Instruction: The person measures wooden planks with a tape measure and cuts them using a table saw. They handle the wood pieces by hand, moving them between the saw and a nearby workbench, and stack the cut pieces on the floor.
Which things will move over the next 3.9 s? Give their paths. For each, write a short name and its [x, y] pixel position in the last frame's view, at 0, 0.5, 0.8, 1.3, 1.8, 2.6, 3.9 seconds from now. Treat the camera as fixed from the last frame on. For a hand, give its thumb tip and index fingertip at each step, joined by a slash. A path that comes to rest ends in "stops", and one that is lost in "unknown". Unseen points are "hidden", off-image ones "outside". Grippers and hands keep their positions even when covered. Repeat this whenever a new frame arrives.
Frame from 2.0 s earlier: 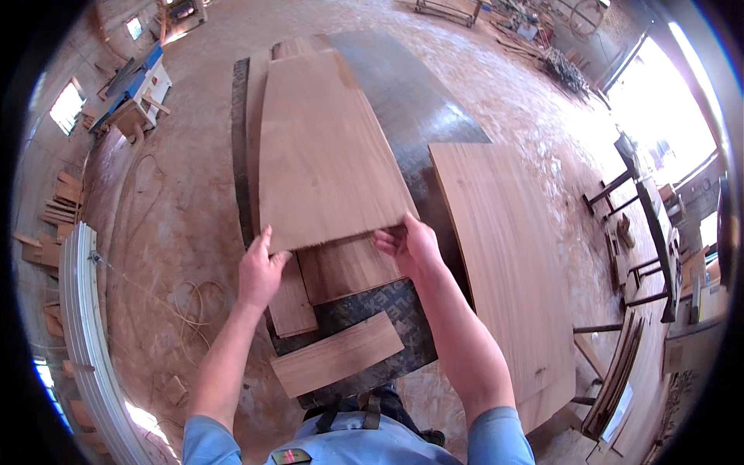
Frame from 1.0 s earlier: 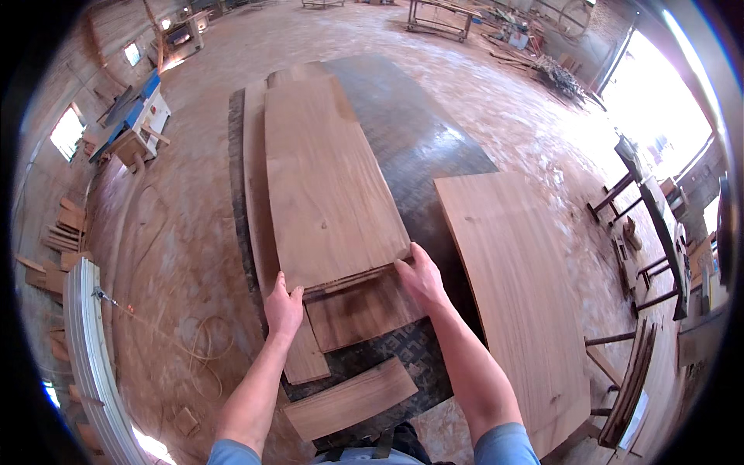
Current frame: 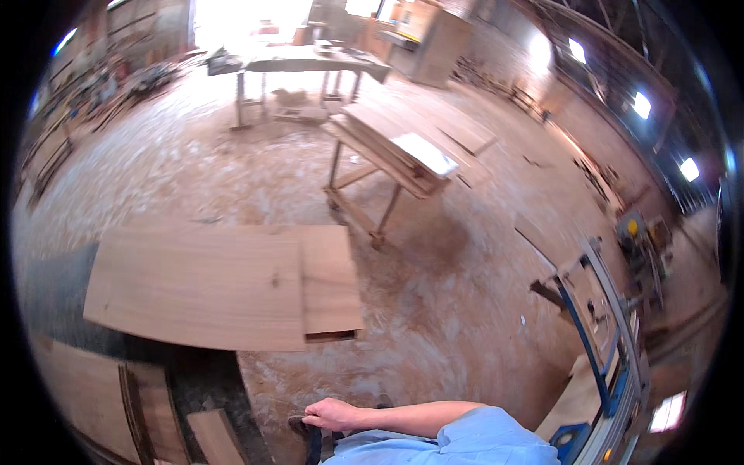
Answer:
left hand: [166, 461]/[157, 458] [427, 403]/[420, 387] [471, 359]/[466, 344] [507, 314]/[507, 309] [544, 345]/[544, 341] [575, 374]/[573, 370] [581, 384]/[575, 381]
right hand: [304, 419]/[310, 419] [448, 368]/[444, 370] [505, 378]/[500, 380] [501, 435]/[493, 436] [513, 458]/[512, 464] [520, 462]/outside [570, 419]/[567, 420]

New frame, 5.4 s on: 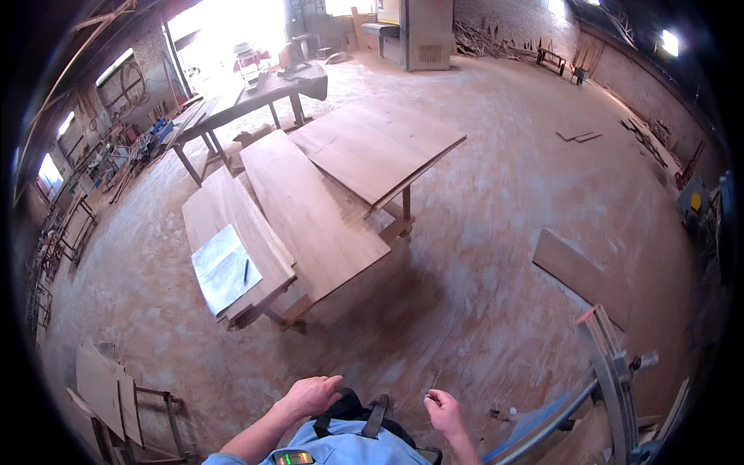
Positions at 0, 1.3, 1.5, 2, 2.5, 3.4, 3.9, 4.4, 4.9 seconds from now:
left hand: [340, 397]/[338, 382] [466, 219]/[463, 220] [492, 221]/[489, 222] [587, 231]/[584, 232] [596, 267]/[592, 268] [654, 304]/[653, 304] [659, 296]/[656, 294] [674, 293]/[671, 294] [680, 303]/[678, 305]
right hand: [427, 399]/[429, 392] [562, 238]/[558, 243] [587, 248]/[583, 256] [620, 288]/[616, 292] [634, 340]/[630, 341] unknown

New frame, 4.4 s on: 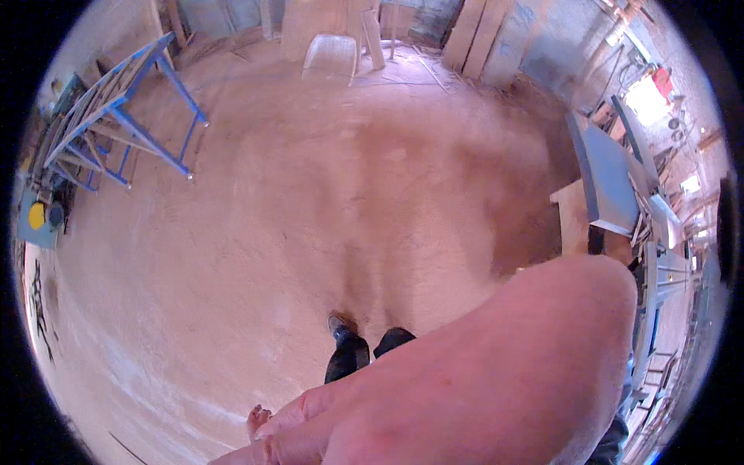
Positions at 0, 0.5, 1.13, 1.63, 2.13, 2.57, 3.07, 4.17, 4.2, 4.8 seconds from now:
left hand: [263, 407]/[265, 405] [243, 363]/[242, 357] [236, 229]/[243, 233] [317, 81]/[313, 84] [571, 22]/[598, 57] [615, 43]/[630, 77] [573, 47]/[574, 59] [583, 67]/[582, 73] [585, 69]/[584, 75] [616, 124]/[614, 128]
right hand: outside [591, 187]/[563, 175] [452, 47]/[431, 47] [447, 267]/[448, 284] [464, 319]/[454, 304] [496, 261]/[482, 254] [558, 223]/[549, 213] [569, 167]/[563, 174] [568, 168]/[562, 174] [542, 156]/[538, 159]

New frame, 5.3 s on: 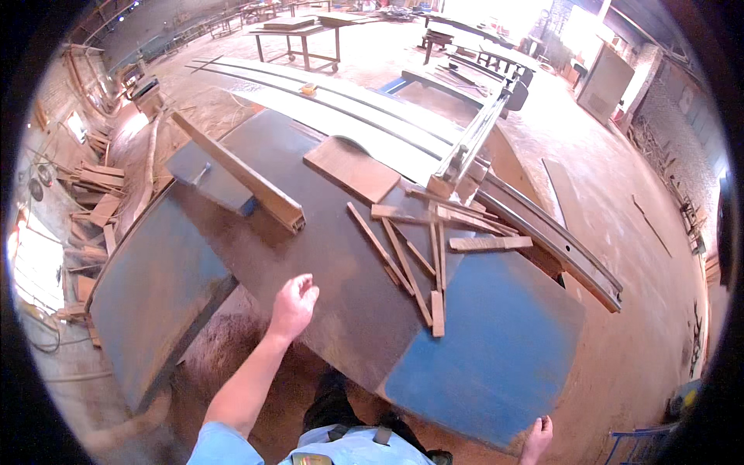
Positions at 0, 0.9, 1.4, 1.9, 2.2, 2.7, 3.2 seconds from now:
small rectangular wooden board: [351, 170] [354, 168] [353, 176] [346, 269] [345, 305] stops
bunch of wooden offcut strips: [486, 236] [486, 236] [486, 236] [490, 239] [481, 243] [462, 220] [443, 218]
left hand: [315, 289]/[309, 279] [310, 169]/[308, 163] [307, 157]/[308, 163] [289, 216]/[302, 219] [304, 256]/[311, 262] [312, 261]/[315, 268] [313, 260]/[318, 265]
right hand: [536, 420]/[537, 416] [372, 210]/[391, 204] [385, 215]/[399, 216] [491, 258]/[492, 242] [491, 252]/[486, 243] [472, 234]/[473, 221] [460, 237]/[461, 224]

